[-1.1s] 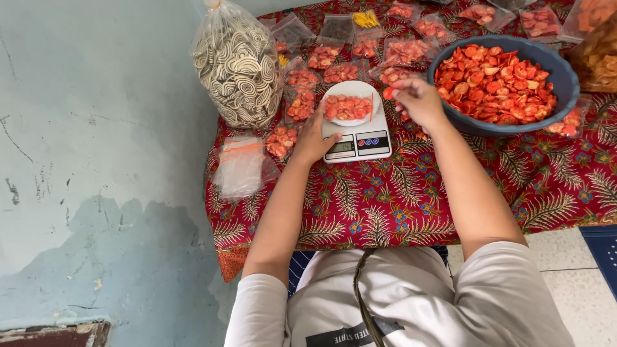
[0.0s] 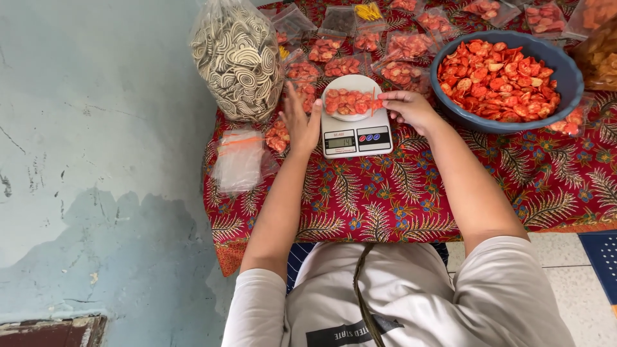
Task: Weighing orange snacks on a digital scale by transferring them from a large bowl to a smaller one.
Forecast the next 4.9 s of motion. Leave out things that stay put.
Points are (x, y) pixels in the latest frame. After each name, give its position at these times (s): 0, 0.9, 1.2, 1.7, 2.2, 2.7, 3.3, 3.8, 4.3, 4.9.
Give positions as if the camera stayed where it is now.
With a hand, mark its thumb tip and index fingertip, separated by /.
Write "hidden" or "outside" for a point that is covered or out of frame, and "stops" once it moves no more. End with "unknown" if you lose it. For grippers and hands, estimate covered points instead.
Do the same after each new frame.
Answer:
left hand: (320, 99)/(287, 83) (325, 104)/(306, 87) (321, 102)/(303, 88) (324, 103)/(308, 90) (326, 104)/(308, 91) (326, 104)/(311, 92) (328, 106)/(313, 94) (328, 106)/(314, 95) (329, 107)/(315, 95) (334, 112)/(330, 103)
right hand: (385, 104)/(382, 96) (374, 109)/(375, 99) (381, 103)/(380, 103) (383, 94)/(379, 106) (392, 86)/(378, 103) (387, 88)/(379, 103) (386, 87)/(386, 100) (362, 140)/(359, 89) (362, 139)/(358, 91) (368, 125)/(365, 93)

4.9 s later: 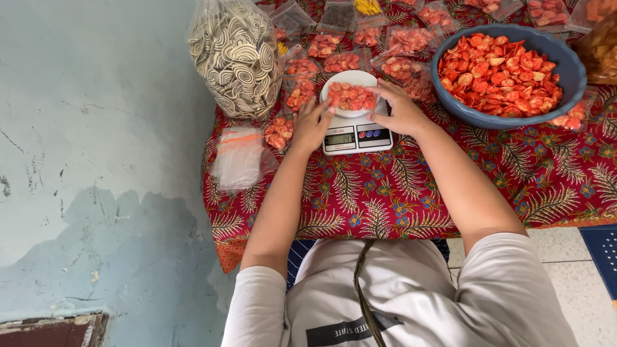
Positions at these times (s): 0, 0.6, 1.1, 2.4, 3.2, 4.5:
right hand: (369, 121)/(366, 88) (366, 123)/(361, 99) (366, 125)/(361, 97) (383, 98)/(383, 79) (383, 85)/(384, 91) (373, 100)/(364, 106)

